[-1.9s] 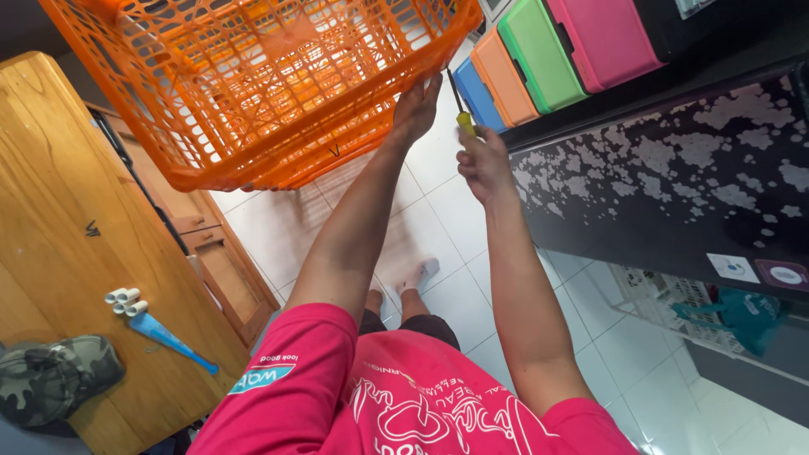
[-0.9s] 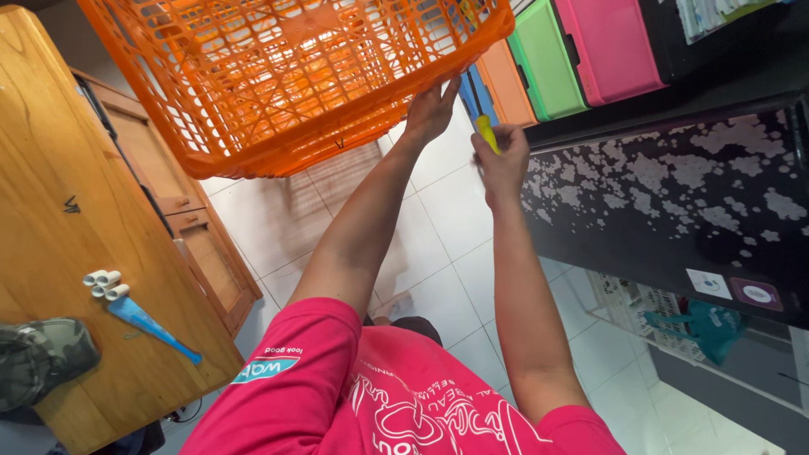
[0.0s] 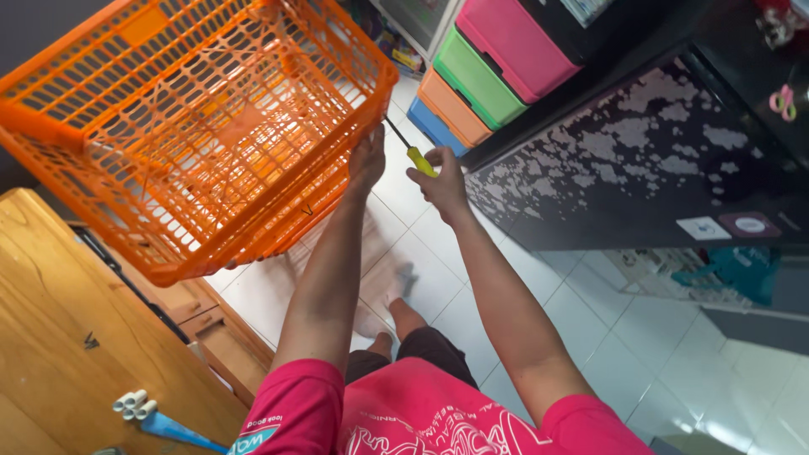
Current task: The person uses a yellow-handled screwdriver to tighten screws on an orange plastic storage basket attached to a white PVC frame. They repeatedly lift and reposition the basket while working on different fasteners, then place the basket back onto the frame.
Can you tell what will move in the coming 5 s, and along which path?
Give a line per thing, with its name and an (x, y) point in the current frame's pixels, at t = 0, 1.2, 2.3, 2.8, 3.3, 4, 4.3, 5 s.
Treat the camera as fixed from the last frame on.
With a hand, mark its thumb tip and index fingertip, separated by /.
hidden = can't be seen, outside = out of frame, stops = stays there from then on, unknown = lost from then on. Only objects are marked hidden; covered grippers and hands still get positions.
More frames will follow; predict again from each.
yellow-handled screwdriver: (412, 152) (401, 156) (378, 271) (290, 341) (202, 383) (175, 367) (184, 376) (276, 392)
orange plastic basket rack: (215, 142) (213, 157) (237, 201) stops
left hand: (380, 127)/(369, 118) (369, 132)/(359, 115) (359, 231)/(362, 234) (261, 355)/(267, 356) (106, 379)/(102, 381) (82, 363)/(72, 367) (156, 354)/(162, 349) (230, 369)/(236, 354)
right hand: (415, 164)/(425, 162) (399, 161)/(406, 157) (372, 266)/(365, 269) (280, 346)/(285, 347) (193, 388)/(205, 385) (170, 374)/(181, 370) (181, 383)/(192, 379) (266, 388)/(264, 390)

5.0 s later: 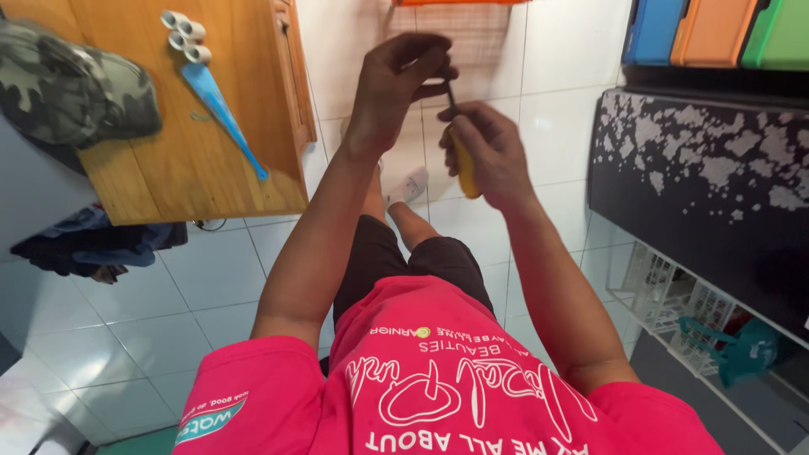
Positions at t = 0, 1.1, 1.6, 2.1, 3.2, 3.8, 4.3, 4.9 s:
yellow-handled screwdriver: (459, 133) (489, 74) outside outside outside outside outside outside
orange plastic basket rack: (461, 3) outside outside outside outside outside outside outside
small dark screw: (446, 72) outside outside outside outside outside outside hidden
left hand: (438, 56)/(447, 44) outside unknown
right hand: (457, 118)/(444, 118) (489, 66)/(476, 60) outside outside outside outside outside outside

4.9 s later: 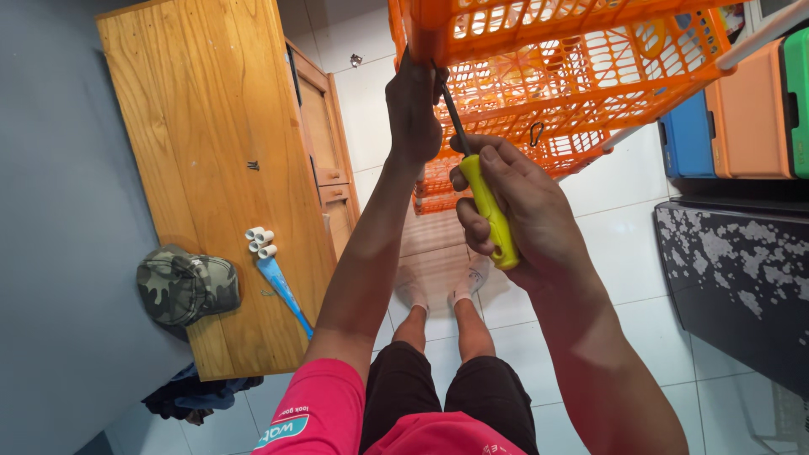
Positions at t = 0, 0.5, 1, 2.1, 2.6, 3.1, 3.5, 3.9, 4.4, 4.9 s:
yellow-handled screwdriver: (474, 174) (480, 176) (491, 194) (506, 289) (473, 340) (444, 344) (439, 330) (440, 325) stops
orange plastic basket rack: (550, 82) (548, 81) (555, 84) (560, 151) (490, 193) (475, 198) (460, 208) (465, 201) (458, 215) (463, 209)
left hand: (417, 68)/(444, 66) (428, 68)/(450, 69) (458, 95)/(468, 81) (474, 221)/(475, 213) (438, 275)/(447, 246) (423, 276)/(427, 244) (415, 270)/(415, 231) (420, 264)/(432, 237) (416, 269)/(416, 233) (417, 266)/(425, 237)
right hand: (494, 152)/(462, 147) (478, 171)/(472, 152) (495, 202)/(480, 187) (504, 295)/(505, 285) (471, 347)/(473, 342) (437, 357)/(445, 343) (435, 343)/(445, 335) (439, 337)/(443, 333) stops

